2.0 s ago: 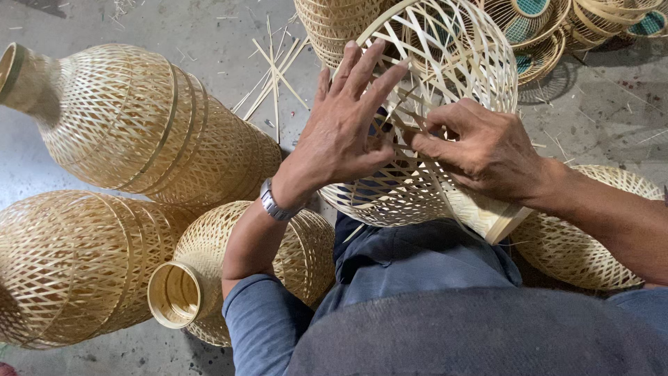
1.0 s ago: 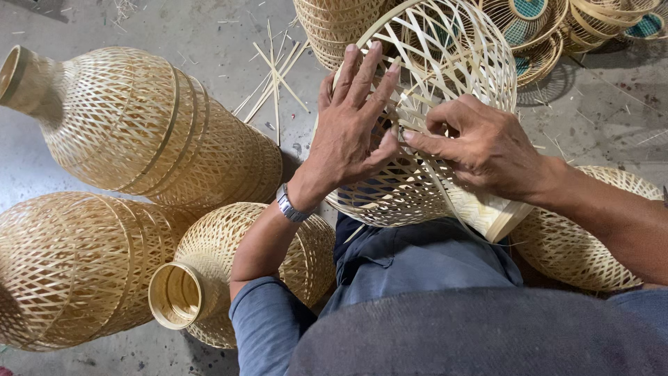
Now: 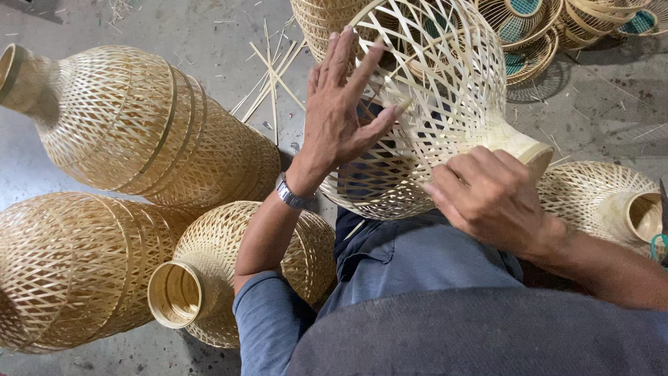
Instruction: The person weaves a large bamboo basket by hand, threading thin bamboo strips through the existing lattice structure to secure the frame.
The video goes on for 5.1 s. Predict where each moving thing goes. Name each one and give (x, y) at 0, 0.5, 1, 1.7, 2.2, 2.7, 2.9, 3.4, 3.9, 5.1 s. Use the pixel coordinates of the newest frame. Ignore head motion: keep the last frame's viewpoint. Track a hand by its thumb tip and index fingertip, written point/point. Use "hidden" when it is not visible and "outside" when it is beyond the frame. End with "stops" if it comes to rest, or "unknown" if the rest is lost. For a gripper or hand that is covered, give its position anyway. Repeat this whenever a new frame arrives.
long thin bamboo strip: (428, 184) (435, 158) (434, 156) (428, 154) (434, 150) (433, 148) (435, 149) (439, 156) (437, 155) (442, 165)
left hand: (397, 111)/(379, 48) (387, 93)/(359, 34) (385, 89)/(355, 31) (389, 92)/(357, 33) (390, 94)/(361, 37) (397, 105)/(359, 38) (389, 107)/(364, 43) (381, 110)/(374, 55) (375, 99)/(378, 60) (361, 106)/(371, 57)
right hand: (428, 187)/(441, 177) (437, 167)/(441, 151) (439, 166)/(441, 149) (433, 154)/(422, 135) (436, 153)/(428, 135) (437, 156)/(425, 130) (443, 160)/(430, 136) (444, 170)/(433, 146) (439, 172)/(432, 146) (436, 177)/(425, 151)

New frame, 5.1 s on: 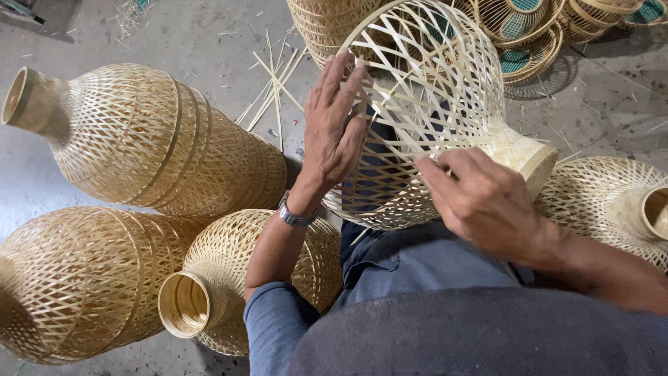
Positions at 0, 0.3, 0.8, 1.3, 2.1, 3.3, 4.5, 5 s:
open-lattice bamboo basket: (428, 120) (429, 123) (425, 121) (423, 121) (417, 123) (416, 123) (412, 126) (410, 126)
long thin bamboo strip: (438, 169) (459, 201) (456, 196) (447, 184) (444, 184) (442, 181) (446, 184) (448, 189)
left hand: (356, 114)/(363, 65) (353, 109)/(345, 60) (365, 116)/(350, 63) (369, 119)/(349, 61) (357, 105)/(344, 56) (344, 98)/(344, 49) (349, 97)/(340, 46) (342, 83)/(351, 72)
right hand: (433, 182)/(421, 157) (407, 150)/(405, 126) (405, 140)/(401, 126) (389, 114)/(386, 111) (393, 132)/(385, 106) (378, 122)/(372, 104) (380, 123)/(371, 103) (387, 133)/(370, 102)

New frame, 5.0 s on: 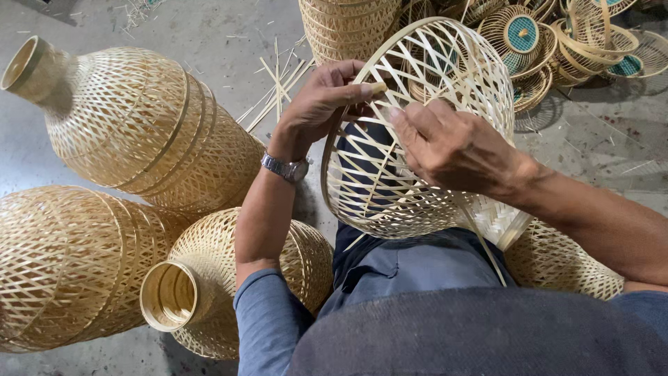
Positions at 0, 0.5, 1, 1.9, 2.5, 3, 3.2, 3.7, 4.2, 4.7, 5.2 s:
long thin bamboo strip: (457, 198) (447, 184) (445, 183) (448, 183) (452, 189) (459, 202) (462, 204) (466, 207) (465, 203) (463, 200) (460, 195)
left hand: (369, 87)/(378, 78) (362, 94)/(377, 76) (371, 97)/(382, 82) (374, 93)/(382, 81) (374, 93)/(387, 75) (377, 94)/(387, 78) (377, 93)/(389, 75) (378, 90)/(391, 74) (376, 88)/(390, 78) stops
right hand: (405, 140)/(395, 108) (422, 121)/(407, 105) (420, 123)/(403, 107) (415, 131)/(415, 120) (426, 147)/(416, 125) (425, 147)/(417, 127) (419, 140)/(417, 130) (419, 131)/(430, 134) (419, 128)/(432, 127) (419, 130)/(429, 128) (419, 131)/(429, 134)

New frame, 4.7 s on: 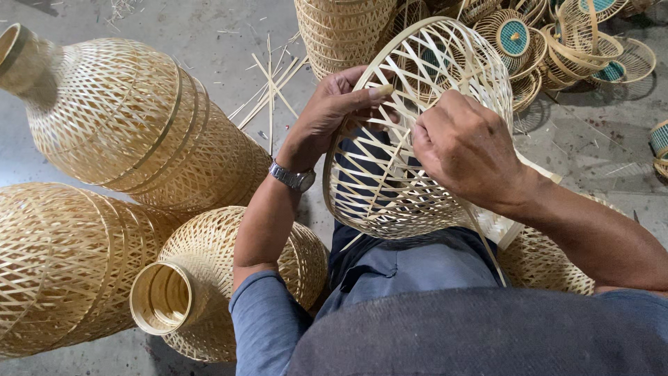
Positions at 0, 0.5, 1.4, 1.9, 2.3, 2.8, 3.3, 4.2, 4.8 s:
long thin bamboo strip: (463, 204) (460, 198) (457, 188) (459, 189) (461, 194) (463, 202) stops
left hand: (381, 90)/(393, 83) (381, 93)/(392, 84) (380, 95)/(393, 74) (383, 96)/(397, 79) (380, 94)/(397, 76) (393, 91)/(395, 92) (392, 94)/(398, 88) (390, 95)/(399, 88) (394, 96)/(406, 88)
right hand: (420, 132)/(430, 131) (419, 133)/(430, 136) (415, 132)/(408, 114) (415, 126)/(423, 122) (415, 127)/(420, 124) (415, 128)/(420, 122) (418, 130)/(430, 132) stops

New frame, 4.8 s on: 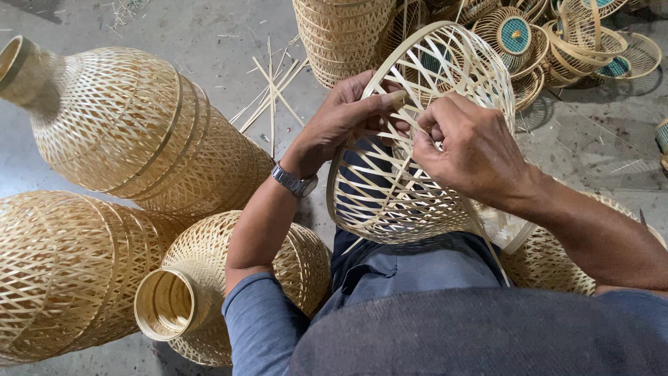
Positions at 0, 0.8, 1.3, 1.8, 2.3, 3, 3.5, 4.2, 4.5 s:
open-lattice bamboo basket: (431, 139) (431, 138) (429, 136) (420, 126) (418, 124) (420, 127) (423, 127) (424, 129) (427, 131)
long thin bamboo strip: (467, 202) (459, 187) (458, 194) (445, 177) (442, 168) (448, 169) (450, 166) stops
left hand: (391, 96)/(403, 88) (388, 98)/(400, 82) (380, 97)/(392, 77) (361, 71)/(374, 53) (358, 68)/(370, 51) (361, 71)/(375, 56) (364, 72)/(379, 56) (358, 69)/(376, 59) (363, 77)/(377, 59)
right hand: (418, 135)/(427, 131) (422, 135)/(427, 130) (456, 176)/(461, 169) (438, 193)/(461, 174) (452, 180)/(460, 166) (449, 173)/(442, 155) (450, 171)/(446, 155) (452, 178)/(444, 154) (454, 175)/(444, 153)

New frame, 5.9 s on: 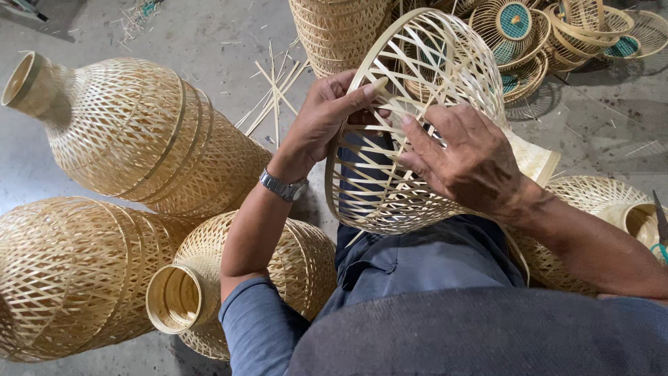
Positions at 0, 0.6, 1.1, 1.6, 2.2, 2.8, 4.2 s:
open-lattice bamboo basket: (426, 125) (433, 131) (432, 132) (431, 133) (434, 134) (434, 137) (443, 148)
long thin bamboo strip: (444, 162) (460, 170) (457, 170) (458, 171) (461, 171) (452, 165) (442, 171)
left hand: (371, 87)/(384, 83) (364, 84)/(386, 84) (360, 82)/(379, 86) (361, 81)/(385, 74) (369, 87)/(386, 64) (369, 87)/(385, 69) (394, 113)/(405, 74)
right hand: (399, 162)/(409, 119) (404, 109)/(390, 92) (407, 101)/(380, 105) (410, 120)/(383, 98) (387, 100)/(394, 92) (369, 71)/(377, 73) (411, 124)/(406, 104)

